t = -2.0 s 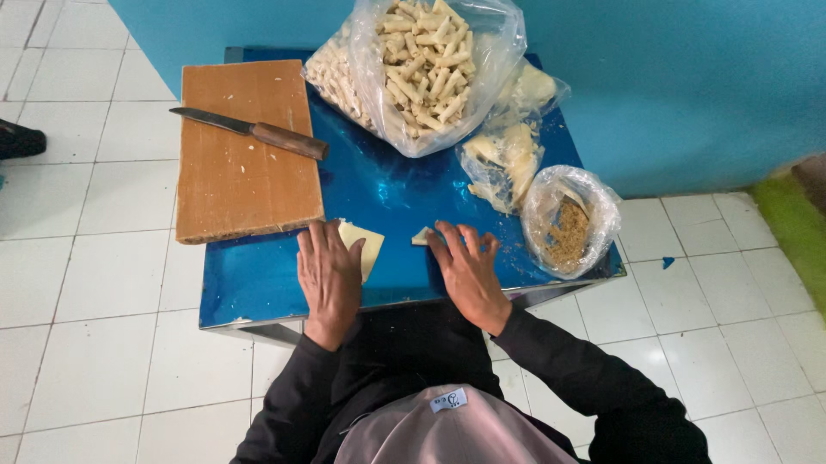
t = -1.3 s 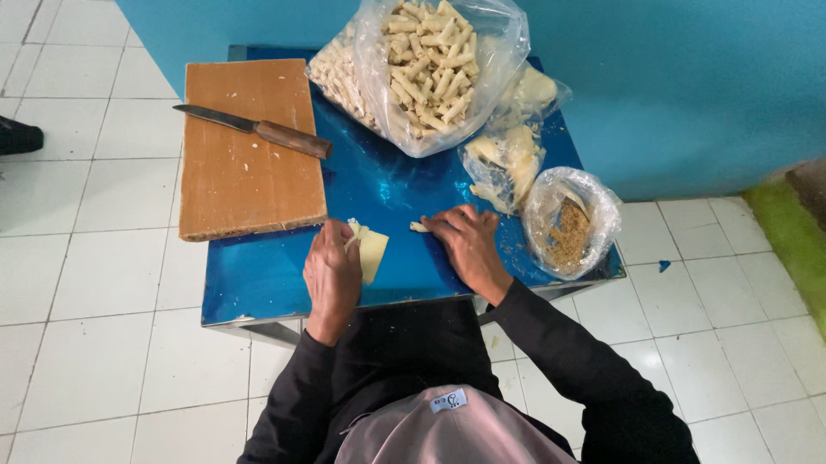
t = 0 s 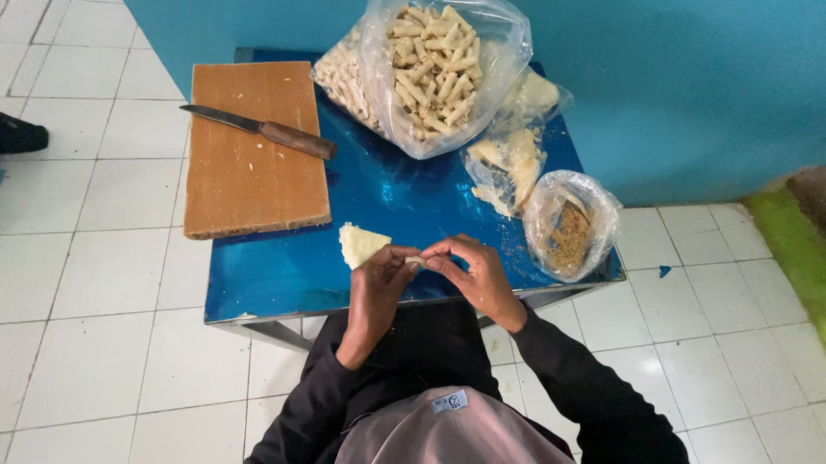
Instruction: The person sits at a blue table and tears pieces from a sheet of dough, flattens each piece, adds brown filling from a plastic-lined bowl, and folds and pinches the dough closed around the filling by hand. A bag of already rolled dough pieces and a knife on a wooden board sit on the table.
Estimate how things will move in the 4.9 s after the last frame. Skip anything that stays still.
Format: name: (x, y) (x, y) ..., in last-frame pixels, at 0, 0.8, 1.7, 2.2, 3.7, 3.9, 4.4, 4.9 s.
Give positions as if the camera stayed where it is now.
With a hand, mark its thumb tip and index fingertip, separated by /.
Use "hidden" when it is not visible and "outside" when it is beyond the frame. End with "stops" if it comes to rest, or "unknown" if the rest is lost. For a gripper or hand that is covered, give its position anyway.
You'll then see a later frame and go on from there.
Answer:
stack of pale yellow dough sheets: (361, 245) (361, 245) (419, 238) (419, 244) (414, 237) (413, 241) (376, 243) (359, 246)
thin triangular dough wrapper: hidden hidden hidden hidden hidden hidden (461, 219) (431, 254)
left hand: (418, 267)/(417, 254) (360, 240)/(332, 228) (416, 236)/(405, 230) (416, 241)/(416, 238) (412, 248)/(410, 245) (411, 247)/(410, 244) (365, 241)/(362, 236) (353, 243)/(351, 230)
right hand: (425, 266)/(426, 256) (459, 81)/(447, 64) (428, 244)/(427, 239) (436, 240)/(428, 242) (424, 251)/(424, 248) (427, 247)/(423, 247) (476, 219)/(475, 220) (528, 196)/(502, 190)

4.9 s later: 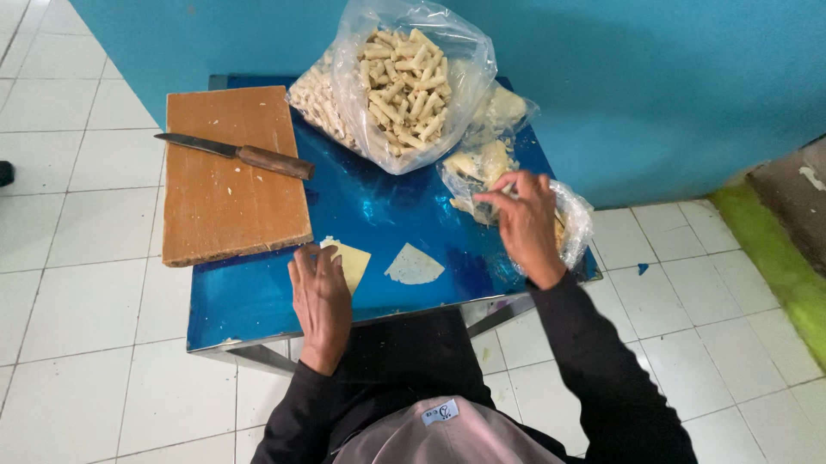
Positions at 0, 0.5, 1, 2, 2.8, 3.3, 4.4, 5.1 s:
left hand: (337, 261)/(334, 249) (398, 289)/(400, 266) (406, 304)/(407, 278) (397, 285)/(382, 268) (396, 276)/(391, 269) (395, 267)/(388, 257) (403, 274)/(405, 258) (405, 266)/(407, 261)
right hand: (505, 204)/(480, 200) (480, 185)/(484, 184) (447, 266)/(406, 257) (539, 226)/(521, 216) (534, 246)/(534, 244) (417, 266)/(416, 262) (461, 293)/(437, 275) (419, 260)/(423, 257)

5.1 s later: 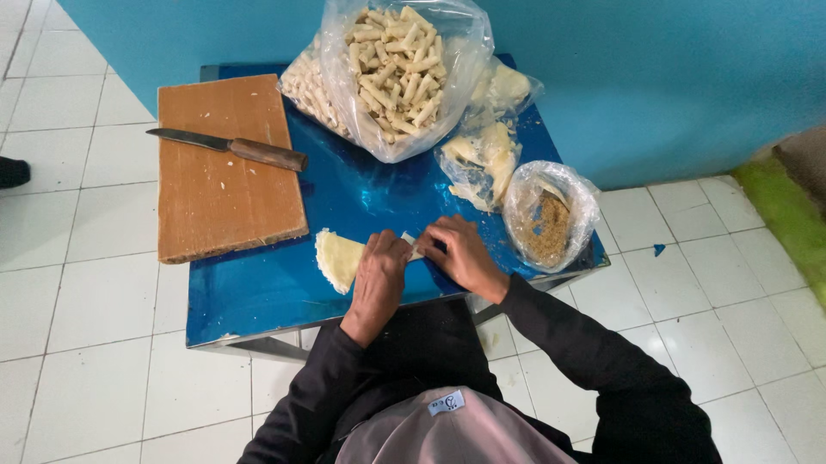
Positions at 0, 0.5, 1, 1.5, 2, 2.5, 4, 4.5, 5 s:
stack of pale yellow dough sheets: (337, 258) (337, 258) (337, 258) (337, 258) (337, 258) (337, 258) (400, 246) (382, 246) (341, 250)
thin triangular dough wrapper: hidden hidden hidden hidden hidden hidden hidden (433, 231) (414, 262)
left hand: (407, 255)/(409, 250) (410, 263)/(407, 259) (406, 252)/(404, 252) (409, 256)/(404, 245) (407, 253)/(403, 240) (349, 251)/(322, 245) (399, 241)/(391, 237) (365, 241)/(357, 240) (340, 248)/(320, 219)
right hand: (422, 248)/(426, 245) (419, 265)/(418, 256) (418, 256)/(416, 249) (419, 253)/(415, 245) (427, 254)/(413, 242) (433, 240)/(402, 217) (413, 239)/(408, 240) (458, 216)/(454, 218) (483, 201)/(461, 194)

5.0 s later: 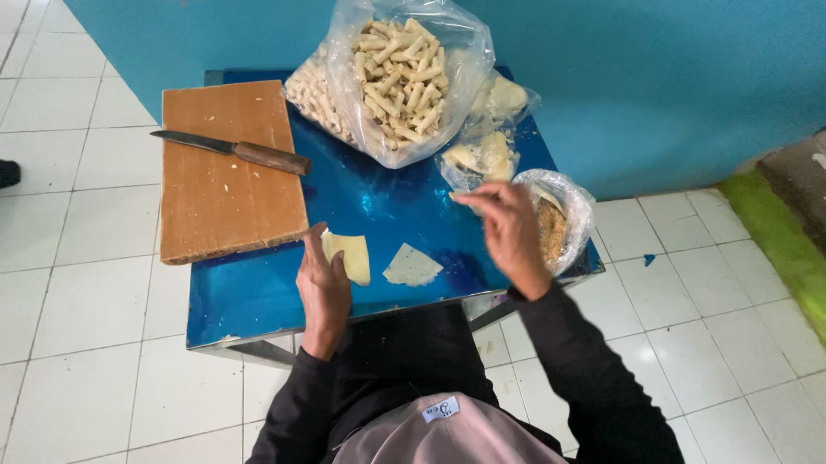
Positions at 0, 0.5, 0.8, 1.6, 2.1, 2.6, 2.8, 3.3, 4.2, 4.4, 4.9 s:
left hand: (339, 252)/(320, 223) (370, 270)/(375, 249) (390, 284)/(391, 262) (399, 278)/(387, 268) (395, 275)/(393, 265) (391, 275)/(384, 259) (392, 273)/(386, 256) (404, 269)/(395, 251) (407, 277)/(411, 264) (409, 278)/(414, 265) (406, 259)/(407, 258)
right hand: (481, 208)/(459, 201) (478, 182)/(481, 170) (494, 200)/(479, 201) (439, 269)/(403, 260) (555, 222)/(546, 219) (529, 240)/(526, 234) (538, 224)/(539, 222) (421, 275)/(410, 270) (444, 282)/(436, 265) (432, 281)/(422, 261) (420, 258)/(426, 254)

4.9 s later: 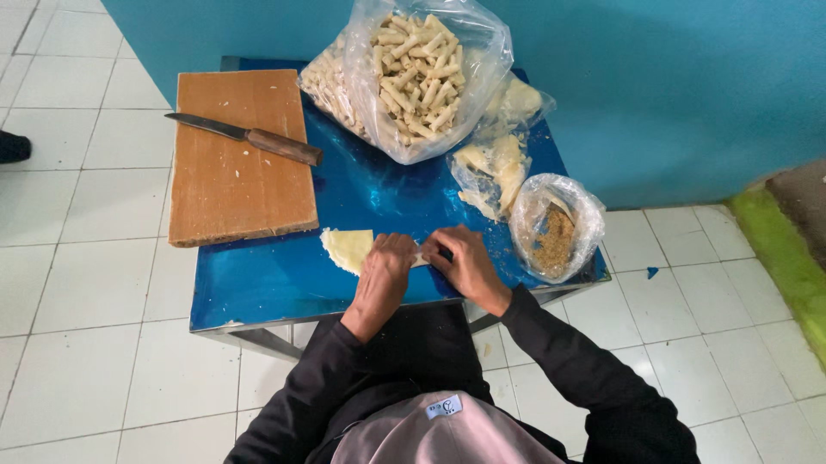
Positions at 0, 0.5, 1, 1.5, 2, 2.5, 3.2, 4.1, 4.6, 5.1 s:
stack of pale yellow dough sheets: (347, 247) (347, 247) (347, 247) (347, 247) (347, 247) (347, 247) (397, 234) (406, 248) (404, 251) (382, 247)
thin triangular dough wrapper: (421, 256) (418, 253) (417, 250) (416, 248) (412, 244) (406, 244) (406, 244) hidden hidden hidden
left hand: (411, 256)/(412, 255) (414, 264)/(411, 263) (409, 251)/(411, 252) (408, 257)/(405, 246) (391, 245)/(387, 232) (351, 250)/(334, 240) (383, 239)/(391, 238) (407, 257)/(401, 253) (412, 261)/(405, 258) (370, 246)/(369, 248)
right hand: (424, 256)/(431, 252) (423, 269)/(426, 261) (425, 261)/(423, 252) (430, 257)/(424, 247) (447, 258)/(416, 241) (411, 253)/(405, 243) (398, 252)/(403, 233) (420, 251)/(413, 250) (422, 253)/(415, 256) (462, 238)/(450, 231)

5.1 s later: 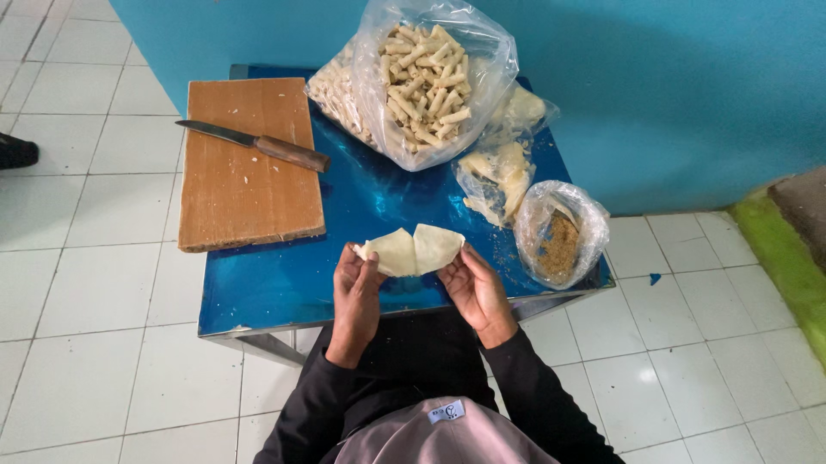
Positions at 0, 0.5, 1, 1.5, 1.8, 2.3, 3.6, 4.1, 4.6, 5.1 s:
stack of pale yellow dough sheets: (388, 253) (366, 251) stops
thin triangular dough wrapper: (436, 247) (435, 251) (401, 260) (409, 267) (446, 251) (430, 270) stops
left hand: (375, 252)/(374, 253) (431, 281)/(408, 257) (402, 268)/(405, 267) (368, 263)/(379, 265) (358, 258)/(368, 257) (371, 258)/(351, 232) (389, 267)/(391, 249) (405, 294)/(415, 271) (412, 289)/(408, 269) (409, 280)/(403, 269)
right hand: (466, 244)/(454, 237) (456, 248)/(451, 249) (418, 271)/(417, 251) (441, 254)/(431, 253) (460, 242)/(456, 239) (477, 250)/(461, 238) (499, 184)/(504, 190) (485, 240)/(450, 233) (457, 266)/(423, 251) (572, 237)/(550, 227)

